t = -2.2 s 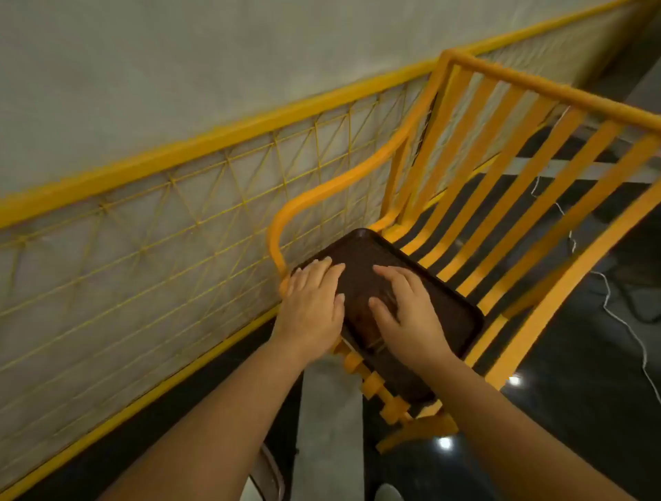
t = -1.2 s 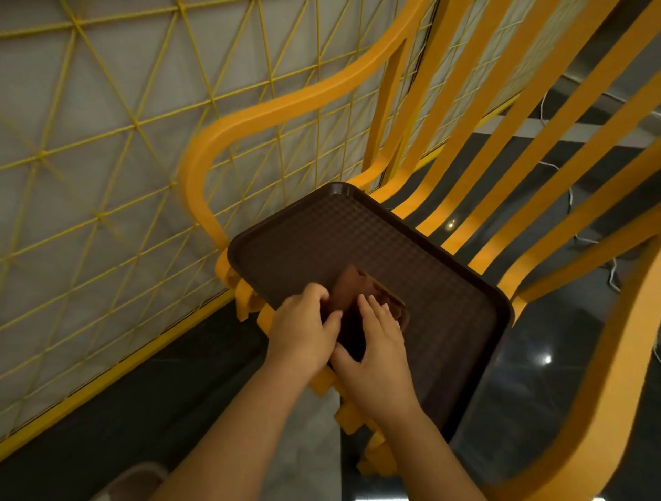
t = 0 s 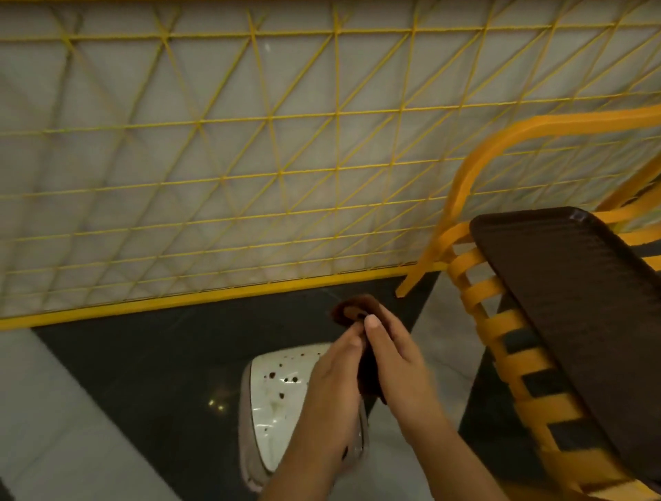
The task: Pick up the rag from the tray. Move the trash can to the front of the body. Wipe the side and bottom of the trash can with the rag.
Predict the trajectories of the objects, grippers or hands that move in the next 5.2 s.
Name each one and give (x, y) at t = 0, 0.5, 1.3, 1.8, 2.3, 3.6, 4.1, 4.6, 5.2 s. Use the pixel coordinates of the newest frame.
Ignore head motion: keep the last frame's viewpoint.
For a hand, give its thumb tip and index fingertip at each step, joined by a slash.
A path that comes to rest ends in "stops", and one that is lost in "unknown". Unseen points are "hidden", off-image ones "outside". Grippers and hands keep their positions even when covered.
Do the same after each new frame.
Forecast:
dark brown rag: (364, 336) (389, 420) (420, 487) (406, 500) (348, 461) (321, 463) (305, 474) (342, 454) (317, 488)
beige trash can with stained white lid: (294, 413) (294, 413) (301, 403) (280, 410) (275, 405) (273, 401) (276, 400) (274, 396) (274, 394)
right hand: (363, 321)/(359, 301) (383, 408)/(382, 405) (418, 437)/(420, 424) (406, 443)/(410, 424) (348, 413)/(351, 387) (327, 434)/(323, 409) (310, 466)/(303, 440) (351, 426)/(353, 400) (325, 455)/(320, 435)

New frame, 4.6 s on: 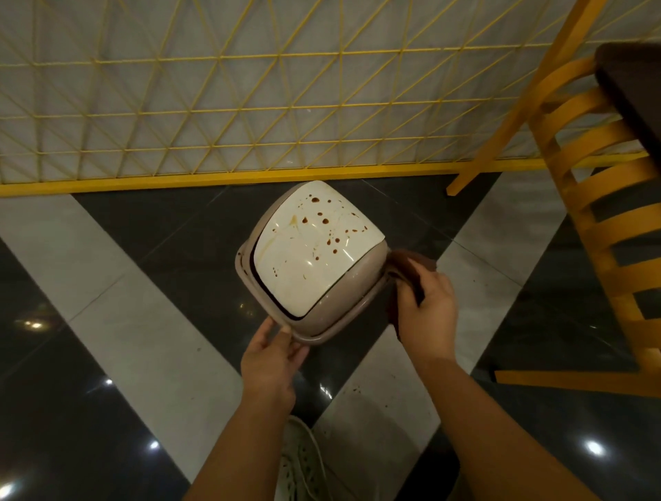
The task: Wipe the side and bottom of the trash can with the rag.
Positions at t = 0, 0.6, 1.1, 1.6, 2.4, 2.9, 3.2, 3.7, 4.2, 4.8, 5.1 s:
dark brown rag: (405, 279) (373, 312) (373, 312) (308, 351) (323, 348) (352, 325) (330, 339) (391, 299) (399, 295) (357, 322) (386, 328)
beige trash can with stained white lid: (313, 261) (313, 260) (313, 261) (313, 258) (321, 258) (321, 261) (320, 260) (321, 262) (321, 260) (307, 263) (296, 265)
left hand: (289, 328)/(280, 313) (291, 327)/(281, 311) (291, 328)/(283, 312) (291, 329)/(286, 310) (295, 328)/(289, 314) (296, 326)/(288, 315) (292, 325)/(284, 312) (293, 323)/(282, 309) (284, 320)/(275, 305) (309, 334)/(304, 325) (297, 333)/(271, 332)
right hand: (402, 281)/(406, 257) (371, 306)/(365, 289) (374, 302)/(370, 282) (305, 366)/(301, 340) (324, 360)/(321, 337) (357, 360)/(349, 334) (330, 383)/(320, 348) (385, 323)/(381, 298) (403, 305)/(396, 282) (368, 334)/(355, 313) (399, 303)/(403, 282)

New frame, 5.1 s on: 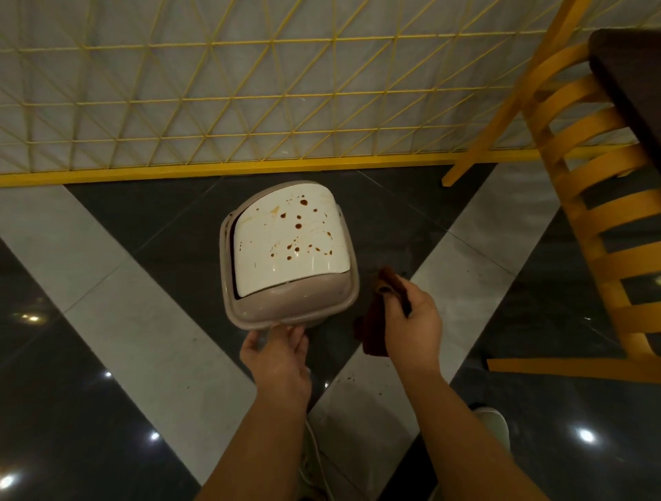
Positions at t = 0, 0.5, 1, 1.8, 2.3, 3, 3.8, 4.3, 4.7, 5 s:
dark brown rag: (378, 315) (349, 314) (358, 312) (353, 354) (338, 331) (342, 336) (307, 368) (378, 309) (372, 338) (362, 338)
beige trash can with stained white lid: (289, 254) (290, 255) (298, 256) (285, 258) (291, 260) (289, 254) (295, 264) (290, 267) (296, 276) (298, 274)
left hand: (290, 321)/(265, 321) (294, 316)/(264, 312) (295, 315)/(267, 307) (288, 320)/(257, 314) (294, 327)/(256, 307) (299, 323)/(281, 313) (272, 325)/(272, 317) (254, 320)/(252, 311) (248, 318)/(253, 314) (264, 331)/(266, 327)
right hand: (391, 291)/(396, 270) (357, 293)/(358, 274) (368, 286)/(367, 270) (357, 318)/(364, 309) (351, 284)/(355, 291) (341, 287)/(339, 292) (317, 324)/(324, 325) (367, 253)/(363, 258) (369, 282)/(367, 297) (371, 313)/(375, 308)

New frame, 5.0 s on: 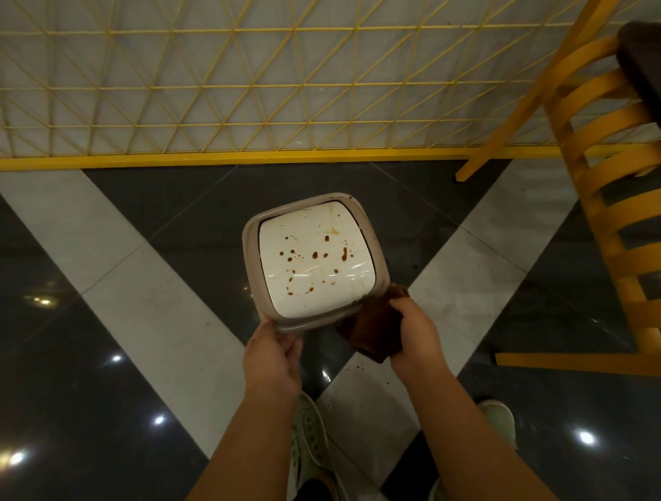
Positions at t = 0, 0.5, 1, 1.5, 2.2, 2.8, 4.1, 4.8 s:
dark brown rag: (376, 325) (346, 337) (363, 321) (358, 347) (358, 332) (375, 319) (348, 291) (332, 329)
beige trash can with stained white lid: (315, 261) (313, 260) (311, 257) (302, 257) (306, 256) (305, 253) (300, 248) (301, 246)
left hand: (282, 314)/(283, 311) (302, 324)/(278, 316) (303, 319)/(277, 311) (285, 311)/(277, 305) (331, 312)/(306, 306) (316, 308)/(294, 300) (310, 313)/(285, 298) (306, 306)/(286, 294)
right hand: (386, 301)/(389, 297) (362, 308)/(372, 301) (380, 290)/(384, 282) (363, 310)/(362, 311) (373, 298)/(371, 291) (390, 288)/(391, 279) (365, 251)/(367, 239) (345, 293)/(350, 282)

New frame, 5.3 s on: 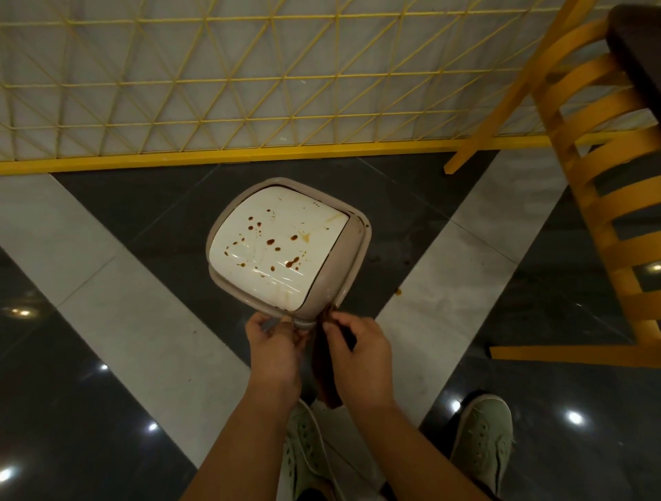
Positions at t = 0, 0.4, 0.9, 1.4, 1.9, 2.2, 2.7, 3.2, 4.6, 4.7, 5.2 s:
dark brown rag: (324, 359) (328, 353) (318, 364) (330, 357) (348, 317) (338, 297) (328, 289) (328, 289) (379, 305) (369, 315) (350, 325)
left hand: (297, 318)/(277, 302) (301, 315)/(281, 300) (298, 317)/(281, 303) (295, 318)/(280, 303) (287, 316)/(279, 311) (284, 320)/(273, 310) (284, 316)/(273, 304) (286, 314)/(276, 302) (244, 313)/(250, 310) (277, 322)/(274, 317) (324, 304)/(305, 294)
right hand: (330, 320)/(330, 306) (332, 311)/(332, 299) (328, 320)/(328, 309) (326, 324)/(322, 313) (358, 295)/(369, 279) (354, 268)/(358, 255) (340, 256)/(342, 239) (339, 258)/(340, 240) (389, 273)/(391, 258) (385, 283)/(389, 267) (359, 287)/(360, 278)

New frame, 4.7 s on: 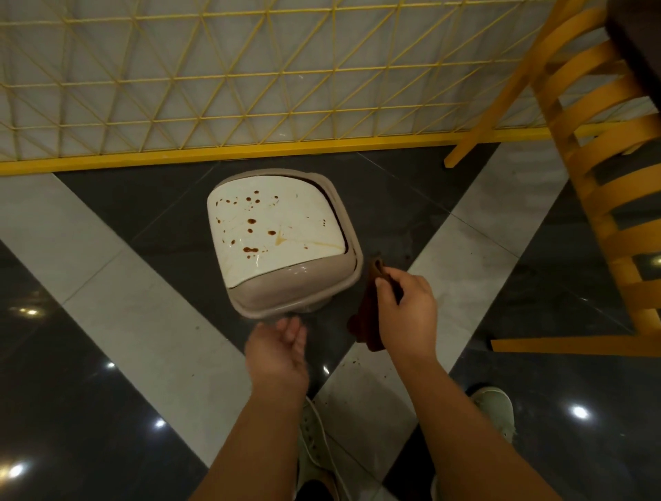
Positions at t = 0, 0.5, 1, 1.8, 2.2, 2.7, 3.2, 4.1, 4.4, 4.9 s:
dark brown rag: (369, 308) (350, 318) (349, 320) (340, 322) (352, 323) (331, 324) (338, 298) (354, 292) (338, 291) (357, 307)
beige trash can with stained white lid: (285, 242) (287, 242) (288, 243) (284, 244) (284, 243) (282, 238) (283, 234) (267, 240) stops
left hand: (277, 316)/(274, 311) (324, 298)/(304, 288) (323, 300)/(303, 290) (320, 300)/(304, 290) (320, 301)/(302, 290) (307, 315)/(301, 310) (301, 309)/(288, 301) (324, 289)/(321, 285) (305, 289)/(310, 284) (280, 300)/(272, 300)
right hand: (384, 276)/(388, 260) (358, 280)/(359, 271) (359, 277)/(357, 273) (336, 297)/(336, 295) (350, 291)/(348, 284) (332, 299)/(335, 285) (338, 273)/(339, 263) (359, 263)/(360, 250) (337, 269)/(338, 258) (362, 277)/(361, 264)

